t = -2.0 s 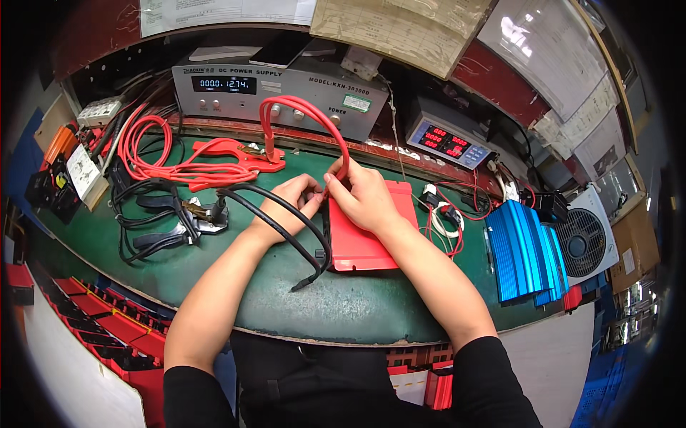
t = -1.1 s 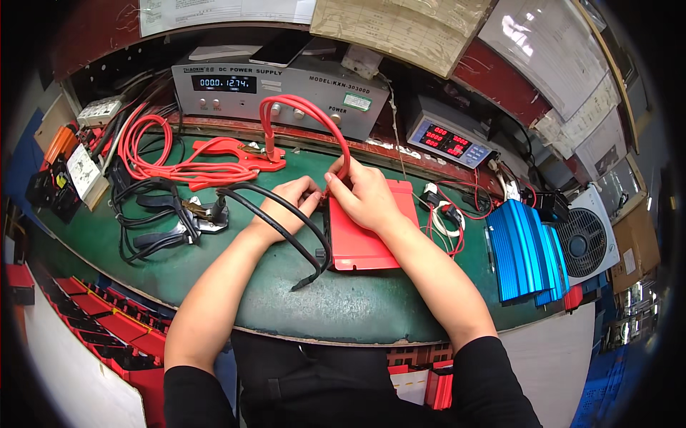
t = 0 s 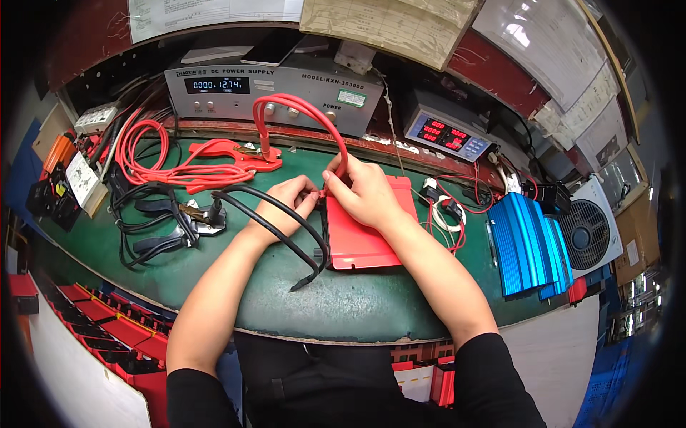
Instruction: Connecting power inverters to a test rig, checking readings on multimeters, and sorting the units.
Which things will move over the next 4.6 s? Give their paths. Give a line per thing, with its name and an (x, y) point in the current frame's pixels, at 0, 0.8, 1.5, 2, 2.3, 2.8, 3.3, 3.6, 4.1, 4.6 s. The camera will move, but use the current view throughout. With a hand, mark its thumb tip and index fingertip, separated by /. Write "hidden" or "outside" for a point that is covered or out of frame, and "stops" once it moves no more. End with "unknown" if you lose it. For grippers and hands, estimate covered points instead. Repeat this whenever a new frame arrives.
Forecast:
short red jumper cable: (299, 104) (299, 104) (301, 107) (300, 107) (301, 106) (300, 107) (298, 107) (306, 108) (319, 115) (375, 128)
left hand: (316, 196)/(311, 195) (315, 197)/(311, 194) (313, 197)/(309, 192) (314, 197)/(309, 194) (311, 193)/(306, 192) (313, 202)/(311, 192) (308, 192)/(303, 191) (306, 188)/(301, 186) (288, 187)/(288, 180) (277, 174)/(278, 169)
right hand: (328, 176)/(332, 171) (328, 176)/(333, 172) (327, 176)/(332, 174) (327, 176)/(333, 174) (327, 176)/(333, 173) (327, 176)/(333, 173) (326, 177)/(332, 173) (325, 168)/(333, 163) (329, 164)/(336, 158) (384, 160)/(381, 159)

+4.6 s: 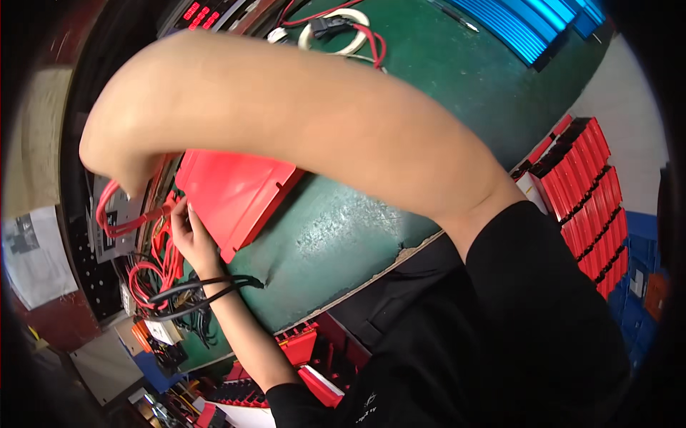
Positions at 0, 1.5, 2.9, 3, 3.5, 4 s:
short red jumper cable: (105, 198) (119, 214) (130, 209) (127, 219) (129, 211) (125, 210)
left hand: (190, 204)/(190, 197) (211, 191)/(221, 198) (210, 192)/(197, 179) (206, 192)/(200, 180) (214, 192)/(203, 179) (222, 196)/(216, 184)
right hand: (148, 172)/(158, 156) (183, 193)/(185, 177) (187, 195)/(187, 181) (185, 199)/(185, 185) (186, 197)/(186, 183) (193, 196)/(194, 181)

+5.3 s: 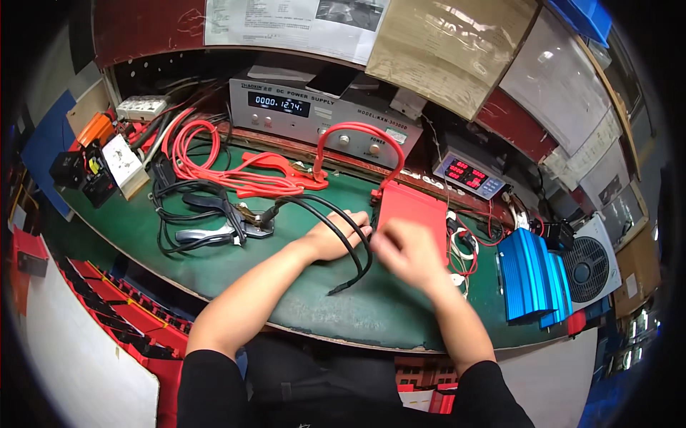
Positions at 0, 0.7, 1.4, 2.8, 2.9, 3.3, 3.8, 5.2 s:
short black jumper cable: (336, 218) (328, 198) (322, 206) (322, 203) stops
left hand: (366, 230)/(358, 228) (356, 224)/(346, 236) (328, 194)/(322, 209) (350, 240)/(350, 233) (348, 240)/(349, 232) (351, 244)/(351, 236) (352, 250)/(352, 237) (346, 249)/(346, 236)
right hand: (372, 240)/(381, 238) (381, 218)/(390, 209) (362, 230)/(368, 224) stops

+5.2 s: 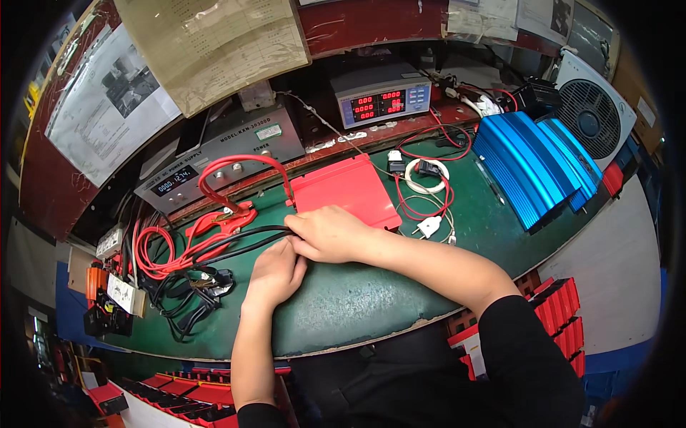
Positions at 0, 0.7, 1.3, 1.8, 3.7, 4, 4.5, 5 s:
left hand: (303, 259)/(296, 248) (298, 250)/(298, 247) (296, 247)/(298, 243) (295, 247)/(297, 245) (295, 248)/(296, 246) (295, 247)/(296, 246) (297, 248)/(297, 244) (298, 252)/(297, 240)

